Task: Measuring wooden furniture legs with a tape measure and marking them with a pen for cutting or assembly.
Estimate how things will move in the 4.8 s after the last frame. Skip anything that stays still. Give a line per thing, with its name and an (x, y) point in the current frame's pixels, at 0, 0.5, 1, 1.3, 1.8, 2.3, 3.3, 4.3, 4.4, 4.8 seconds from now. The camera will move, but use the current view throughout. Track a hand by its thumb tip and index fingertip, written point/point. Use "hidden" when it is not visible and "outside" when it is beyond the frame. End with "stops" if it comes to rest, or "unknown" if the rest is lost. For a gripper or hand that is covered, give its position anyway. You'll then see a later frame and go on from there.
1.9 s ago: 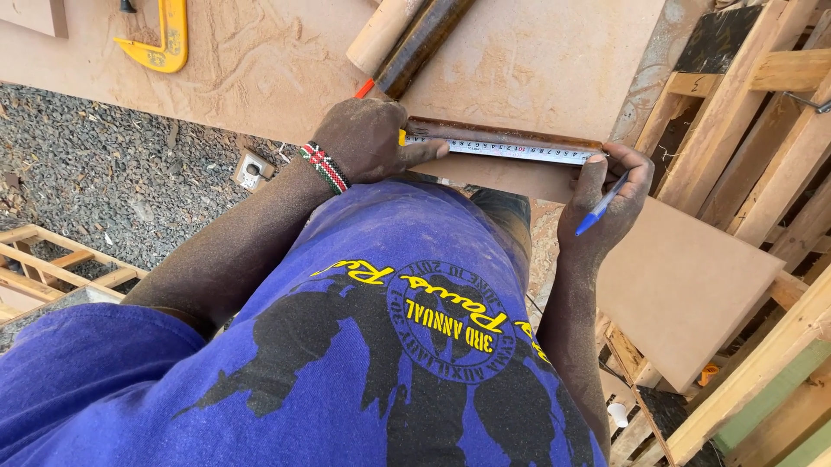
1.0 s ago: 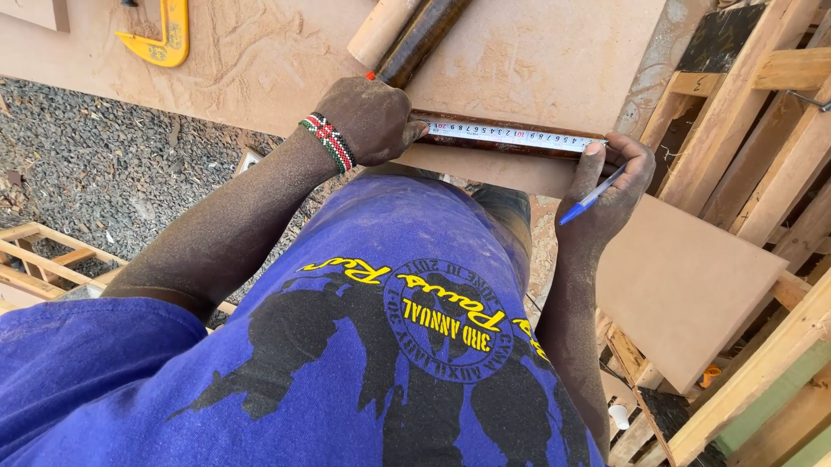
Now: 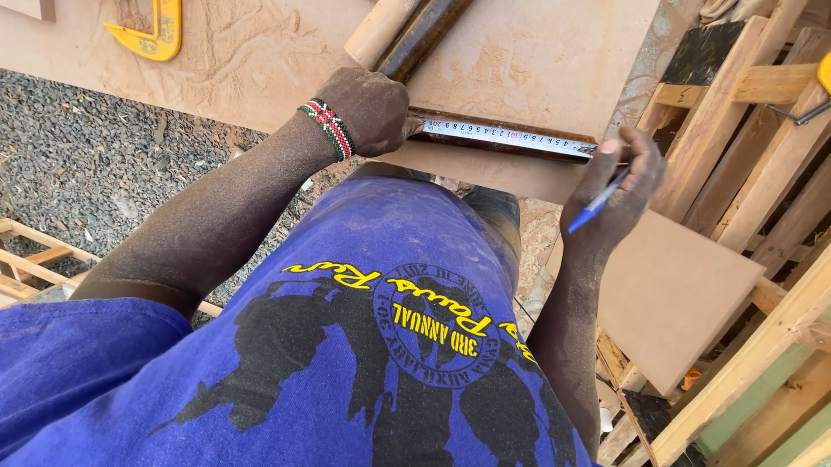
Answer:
yellow tape measure: (465, 131) (461, 126) (465, 127) (462, 126) (460, 125) (460, 126) (459, 128) (457, 126) (460, 124) (455, 114)
blue ballpoint pen: (599, 202) (553, 196) (541, 194) (543, 195) (543, 191) (548, 189) (549, 185) (548, 184) (556, 185) (635, 171)
reddish-brown varnished wooden leg: (500, 144) (492, 141) (491, 143) (492, 144) (486, 142) (489, 141) (489, 141) (487, 141) (487, 140) (447, 109)
left hand: (420, 125)/(380, 123) (421, 121)/(379, 120) (423, 122)/(382, 117) (418, 121)/(383, 120) (397, 115)/(384, 119) (397, 118)/(386, 121) (400, 118)/(384, 126) (398, 119)/(386, 124) (405, 118)/(385, 123) (412, 114)/(370, 125)
right hand: (614, 145)/(621, 133) (518, 156)/(517, 151) (510, 157)/(517, 156) (515, 156)/(518, 154) (513, 153)/(516, 153) (514, 156)/(517, 154) (511, 158)/(514, 156) (510, 157)/(512, 159) (513, 156)/(518, 158) (578, 163)/(584, 150)

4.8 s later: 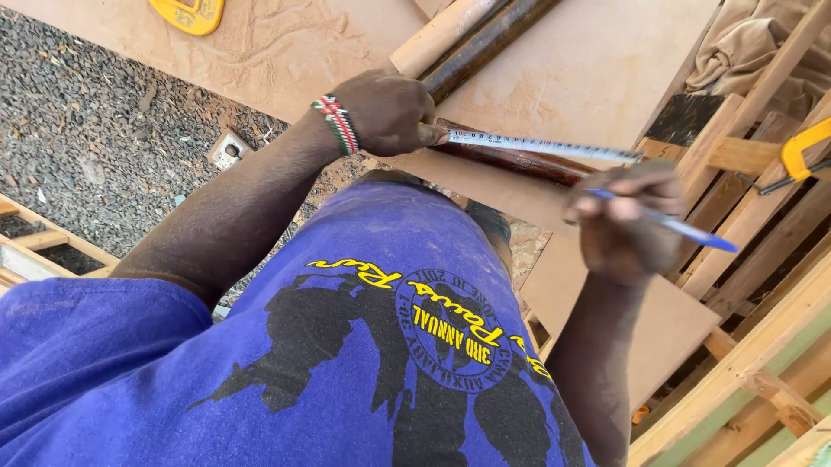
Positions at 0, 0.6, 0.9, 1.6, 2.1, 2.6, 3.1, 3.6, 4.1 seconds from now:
yellow tape measure: (487, 140) (369, 150) (377, 151) (372, 184) (398, 201) (451, 199) (434, 200) (429, 195) (419, 167)
blue ballpoint pen: (662, 221) outside outside (644, 235) (626, 250) (745, 273) (723, 235) (750, 239) (809, 319)
dark brown varnished wooden leg: (493, 43) (484, 28) (496, 27) (535, 161) (543, 190) (645, 183) (633, 177) (648, 175) (684, 195)
left hand: (447, 134)/(403, 136) (391, 95)/(402, 124) (394, 94)/(405, 127) (389, 147)/(401, 164) (419, 173)/(417, 188) (480, 179)/(468, 194) (458, 183)/(457, 196) (453, 172)/(453, 191) (433, 112)/(451, 136)
right hand: (612, 205)/(618, 196) outside outside (622, 200)/(670, 189) (610, 222)/(653, 215) (708, 228)/(797, 221) (656, 186)/(799, 180) (671, 186)/(830, 188) (708, 241)/outside

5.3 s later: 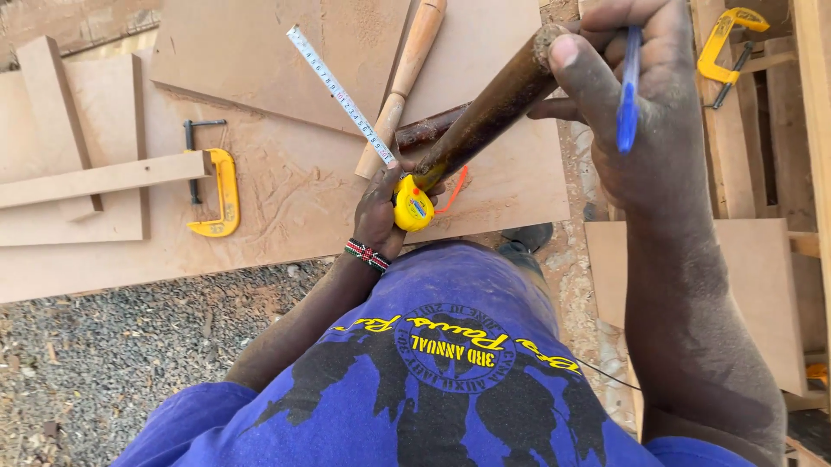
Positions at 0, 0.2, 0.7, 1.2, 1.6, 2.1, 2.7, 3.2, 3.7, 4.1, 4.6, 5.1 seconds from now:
yellow tape measure: (412, 205) (404, 201) (395, 198) (360, 187) (379, 198) (389, 210) (393, 219) (395, 221) (396, 224) (387, 214) (396, 230) (394, 227)
blue ballpoint pen: (630, 84) (612, 70) (598, 95) (624, 183) (623, 219) (617, 206) (598, 181) (560, 181) (558, 181) (557, 179) (557, 181) (549, 167)
dark brown varnished wooden leg: (487, 110) (476, 112) (473, 123) (465, 168) (484, 189) (489, 188) (477, 178) (474, 175) (475, 177) (477, 176) (493, 170) (485, 175)
left hand: (398, 163)/(411, 167) (388, 163)/(401, 165) (374, 162)/(388, 162) (327, 156)/(347, 153) (352, 163)/(370, 161) (364, 177)/(383, 177) (372, 187)/(385, 192) (375, 186)/(389, 191) (379, 189)/(392, 195) (379, 176)/(387, 186) (428, 197)/(429, 215) (423, 188)/(421, 200)
right hand: (565, 52)/(591, 23) (554, 54)/(583, 22) (548, 83)/(566, 46) (587, 187)/(582, 142) (596, 224)/(594, 183) (592, 210)/(589, 175) (570, 172)/(572, 156) (566, 166)/(567, 161) (572, 161)/(567, 159) (555, 163)/(571, 158) (553, 167)/(572, 158) (544, 155)/(562, 143)

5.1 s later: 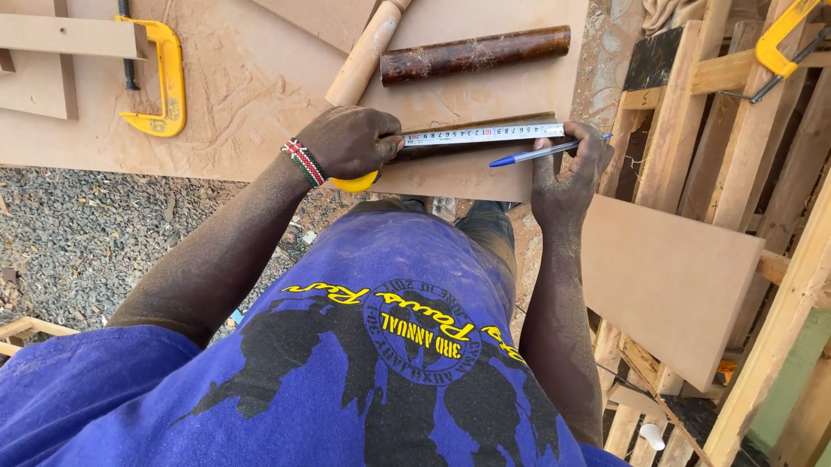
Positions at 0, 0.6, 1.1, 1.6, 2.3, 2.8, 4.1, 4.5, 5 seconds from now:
yellow tape measure: (356, 180) (358, 183) (343, 180) (335, 178) (338, 181) (345, 183) stops
blue ballpoint pen: (543, 152) (540, 130) (533, 124) (527, 126) (524, 131) (576, 139) (519, 154) stops
dark brown varnished wooden leg: (470, 143) (462, 136) (452, 136) (447, 139) stops
left hand: (396, 143)/(393, 155) (394, 138)/(397, 135) (383, 139)/(354, 130) (379, 145)/(341, 159) (384, 141)/(335, 145) (388, 143)/(336, 145) (389, 145)/(337, 153) (389, 145)/(336, 147) (389, 144)/(339, 143)
right hand: (542, 137)/(566, 127) (539, 115)/(563, 111) (532, 109)/(554, 107) (530, 110)/(551, 108) (524, 119)/(546, 114) (511, 110)/(495, 98) (476, 141)/(473, 138) stops

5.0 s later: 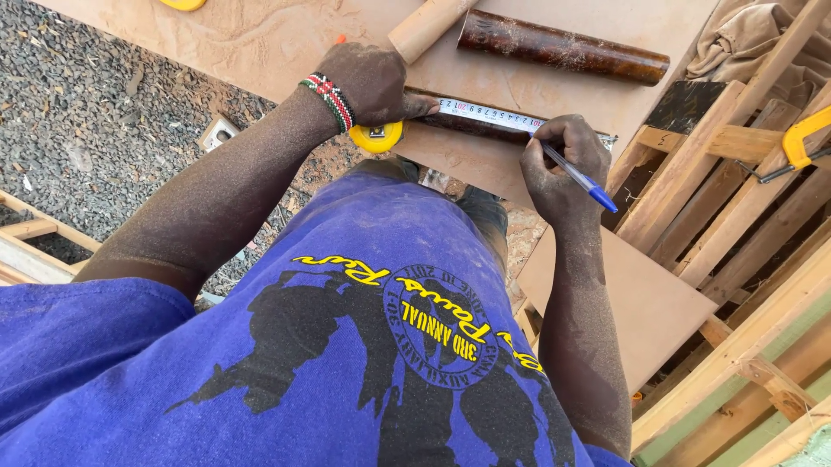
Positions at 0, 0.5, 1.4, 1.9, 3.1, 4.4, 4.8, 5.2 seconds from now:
yellow tape measure: (375, 136) (376, 135) (375, 130) (377, 130) (350, 111) (335, 122) (374, 147) (375, 154)
blue ballpoint pen: (576, 175) (579, 175) (578, 170) (575, 170) (618, 191) (695, 155) (641, 212) (621, 207)
dark brown varnished wooden leg: (501, 131) (501, 129) (499, 127) (495, 127) (512, 8) stops
pale turned wooden leg: (439, 16) (439, 16) (439, 16) (439, 16) (439, 16) (502, 54) (524, 128) (517, 134)
left hand: (436, 111)/(379, 89) (437, 109)/(379, 89) (437, 106)/(382, 86) (432, 103)/(385, 89) (394, 65)/(380, 97) (309, 45)/(343, 91) (368, 76)/(390, 111) (366, 88)/(388, 119)
right hand: (537, 141)/(539, 141) (537, 141)/(540, 138) (535, 144)/(535, 145) (534, 150)/(532, 150) (540, 168)/(524, 159) (662, 113)/(737, 91) (626, 172)/(670, 172) (607, 177)/(647, 175)

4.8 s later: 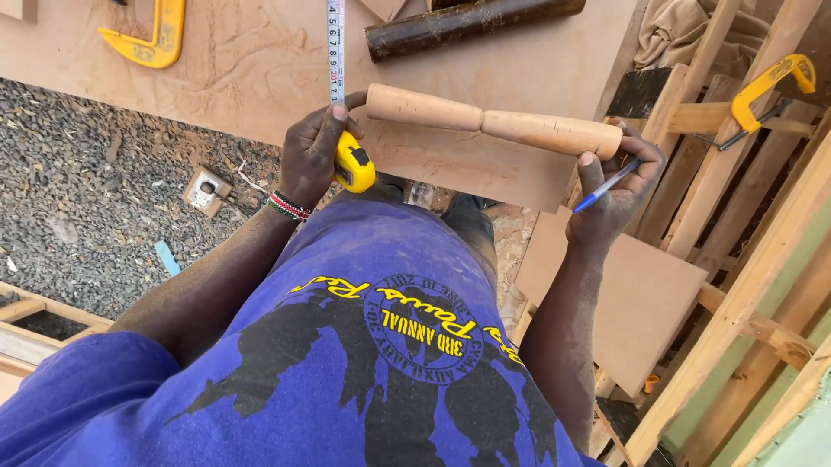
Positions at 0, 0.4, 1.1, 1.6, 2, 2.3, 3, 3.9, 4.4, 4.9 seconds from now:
yellow tape measure: (353, 162) (355, 169) (360, 162) (349, 165) (290, 147) (325, 134) (339, 135) (403, 113) (381, 116) (377, 112)
blue ballpoint pen: (608, 184) (590, 184) (587, 172) (588, 176) (590, 175) (591, 169) (591, 156) (624, 217) (579, 195) (584, 201)
pale turned wooden leg: (486, 121) (481, 128) (480, 113) (483, 116) (480, 117) (477, 112) (468, 109) (445, 46) (407, 49) (411, 46)
left hand: (339, 98)/(364, 128) (339, 109)/(363, 136) (352, 112)/(364, 139) (359, 119)/(361, 143) (338, 116)/(342, 125) (355, 87)/(367, 87) (373, 93)/(387, 79) (432, 26)/(433, 84) (399, 26)/(418, 62) (399, 23)/(414, 60)
right hand: (587, 150)/(626, 144) (571, 158)/(607, 152) (582, 145)/(605, 129) (587, 150)/(606, 134) (583, 150)/(605, 133) (580, 147)/(604, 128) (585, 131)/(604, 127) (610, 148)/(592, 131) (532, 159)/(538, 117) (532, 165)/(542, 130)

